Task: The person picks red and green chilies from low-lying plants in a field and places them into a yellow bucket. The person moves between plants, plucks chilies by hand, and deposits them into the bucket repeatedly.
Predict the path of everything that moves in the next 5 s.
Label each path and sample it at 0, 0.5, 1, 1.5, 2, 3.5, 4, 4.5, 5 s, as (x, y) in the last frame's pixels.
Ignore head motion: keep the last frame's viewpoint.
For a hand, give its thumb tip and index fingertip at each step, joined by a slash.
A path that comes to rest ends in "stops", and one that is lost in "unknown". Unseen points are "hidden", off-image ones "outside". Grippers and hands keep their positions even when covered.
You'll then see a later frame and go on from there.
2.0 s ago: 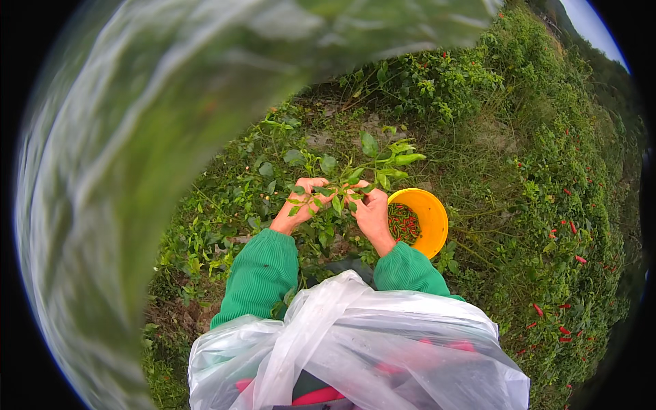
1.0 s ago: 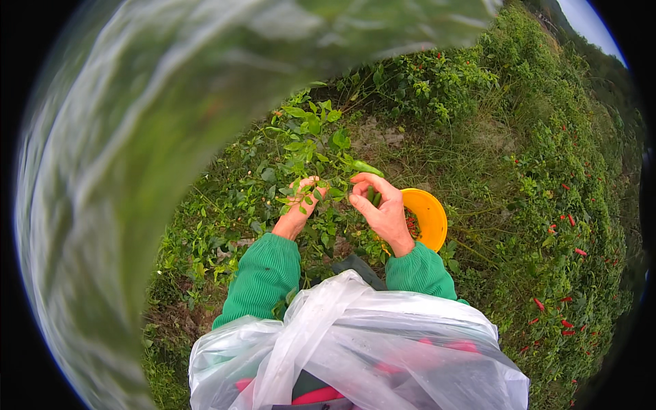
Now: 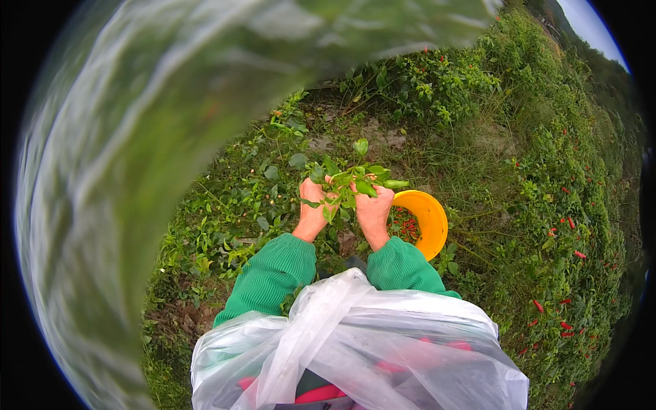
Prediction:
leafy chili branch: (346, 181) (343, 141) (356, 150) (366, 162) (364, 158) (330, 186) (331, 170) (344, 182) (338, 186)
large green chili: (395, 184) (393, 137) (400, 155) (412, 154) (404, 149) (346, 222) (371, 193) (392, 177) (391, 184)
left hand: (334, 180)/(332, 184) (335, 176)/(333, 154) (334, 185)/(331, 165) (337, 186)/(336, 177) (342, 187)/(340, 176) (350, 175)/(351, 178) (340, 167)/(343, 160) (363, 187)/(359, 177) (357, 199)/(358, 184)
right hand: (353, 182)/(355, 179) (357, 187)/(357, 185) (352, 177)/(349, 175) (355, 181)/(358, 174) (358, 181)/(362, 173) (367, 173)/(361, 171) (374, 199)/(374, 192) (377, 176)/(379, 171) (382, 177)/(373, 184)

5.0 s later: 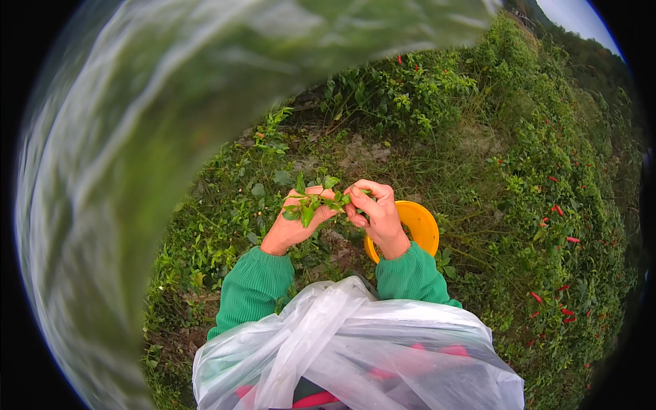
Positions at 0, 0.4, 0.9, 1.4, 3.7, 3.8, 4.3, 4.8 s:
leafy chili branch: (316, 201) (313, 198) (335, 199) (345, 199) hidden hidden hidden hidden
left hand: (335, 211)/(334, 197) (328, 197)/(327, 195) (334, 200)/(332, 196) (340, 209)/(340, 201) (306, 214)/(309, 201) (308, 215)/(314, 202) (316, 223)/(319, 216) (306, 208)/(312, 217)
right hand: (354, 188)/(347, 196) (402, 195)/(399, 197) (351, 215)/(352, 195) (355, 199)/(354, 194) (319, 258)/(312, 252) (330, 240)/(325, 235) (324, 206)/(320, 208) (327, 200)/(329, 198)

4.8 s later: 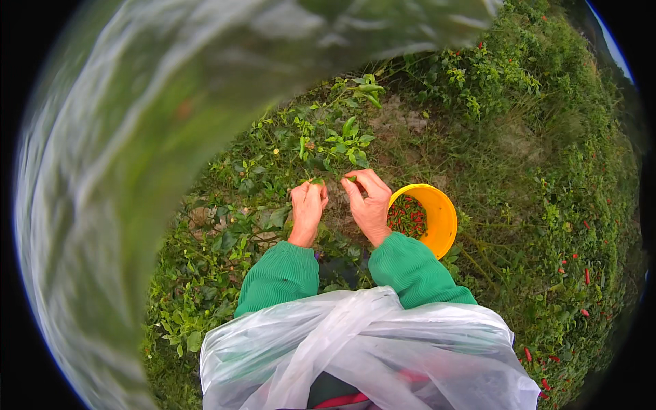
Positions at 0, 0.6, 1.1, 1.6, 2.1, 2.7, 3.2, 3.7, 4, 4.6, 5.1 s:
thin branch with green chilies: (361, 90) (361, 90) (406, 147) (415, 182) (445, 198) (435, 208) (400, 204) (409, 191) (410, 177) (416, 186) (418, 192)
left hand: (318, 183)/(324, 195) (334, 191)/(336, 202) (323, 183)/(324, 180) (348, 193)/(345, 174) (375, 184)/(373, 172) (347, 160)/(346, 171) (369, 182)/(367, 170) (369, 176)/(367, 165) (371, 199)/(367, 186) (368, 210)/(373, 205) (378, 200)/(389, 179)
right hand: (347, 180)/(349, 178) (308, 147)/(302, 143) (343, 167)/(338, 157) (358, 180)/(355, 171) (386, 186)/(390, 181) (371, 166)/(374, 163) (482, 210)/(476, 209) (364, 208)/(366, 203) (384, 182)/(387, 193) (379, 188)/(380, 202) (395, 205)/(387, 211)

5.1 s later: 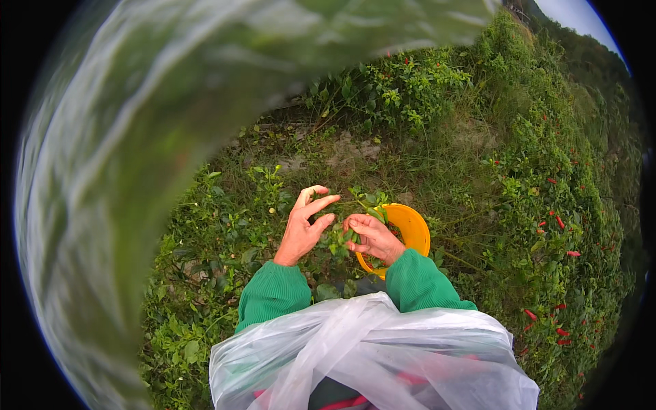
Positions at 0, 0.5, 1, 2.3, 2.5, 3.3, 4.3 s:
thin branch with green chilies: (367, 205) (367, 211) (368, 211) (364, 207) (364, 208) (357, 200) (354, 203)
left hand: (333, 220)/(338, 201) (350, 212)/(352, 198) (349, 217)/(351, 211) (345, 207)/(343, 201) (346, 214)/(343, 206) (342, 204)/(337, 213) (354, 218)/(354, 216)
right hand: (351, 221)/(347, 228) (375, 243)/(378, 241) (360, 216)/(364, 208) (356, 214)/(354, 206) (363, 211)/(360, 210) (358, 209)/(358, 203) (362, 209)/(360, 212)

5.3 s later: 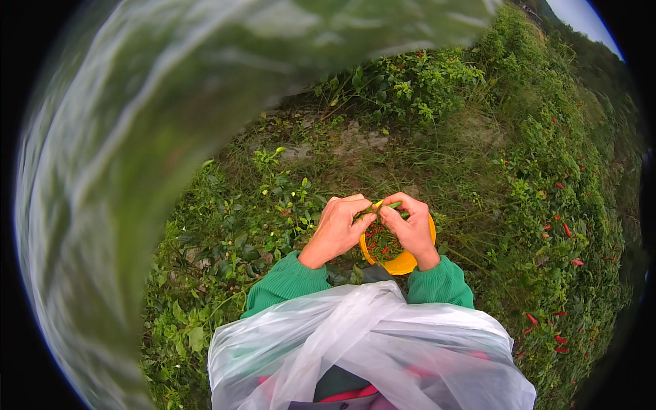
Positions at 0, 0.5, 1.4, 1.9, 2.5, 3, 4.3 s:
thin branch with green chilies: (377, 208) (363, 233) hidden hidden hidden hidden hidden
chili branch with white flower: hidden hidden hidden (138, 219) (138, 219) (138, 219) (347, 195)
red chili: hidden hidden hidden (169, 168) (169, 168) (169, 168) (336, 199)
left hand: (372, 218)/(369, 212) (378, 243)/(377, 240) (309, 190)/(313, 185) (325, 224)/(324, 217) (286, 218)/(284, 208) (169, 204)/(161, 215) (317, 209)/(313, 203)
right hand: (382, 208)/(381, 208) (398, 228)/(398, 217) (317, 224)/(317, 219) (327, 216)/(335, 224) (289, 235)/(281, 228) (273, 294)/(259, 287) (329, 224)/(330, 217)

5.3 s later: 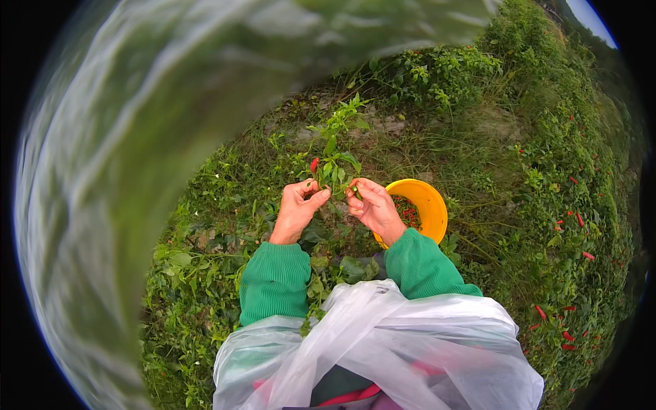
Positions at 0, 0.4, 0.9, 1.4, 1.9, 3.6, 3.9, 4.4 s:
chili branch with white flower: (336, 149) (353, 159) (339, 154) (385, 154) (384, 156) (370, 165) (378, 161) (384, 179)
red chili: (315, 164) (324, 175) (315, 180) (360, 185) (371, 181) (388, 193) hidden hidden
left hand: (329, 192)/(326, 195) (339, 196)/(338, 195) (328, 193)/(328, 191) (335, 191)/(340, 174) (351, 192)/(347, 184) (342, 180)/(336, 180) (346, 187)/(344, 180) (346, 200)/(356, 191)
right hand: (361, 183)/(356, 186) (356, 169)/(355, 177) (354, 173)/(353, 176) (360, 206)/(359, 195) (361, 181)/(361, 180) (385, 182)/(369, 182) (391, 173)/(375, 171) (367, 194)/(367, 190)

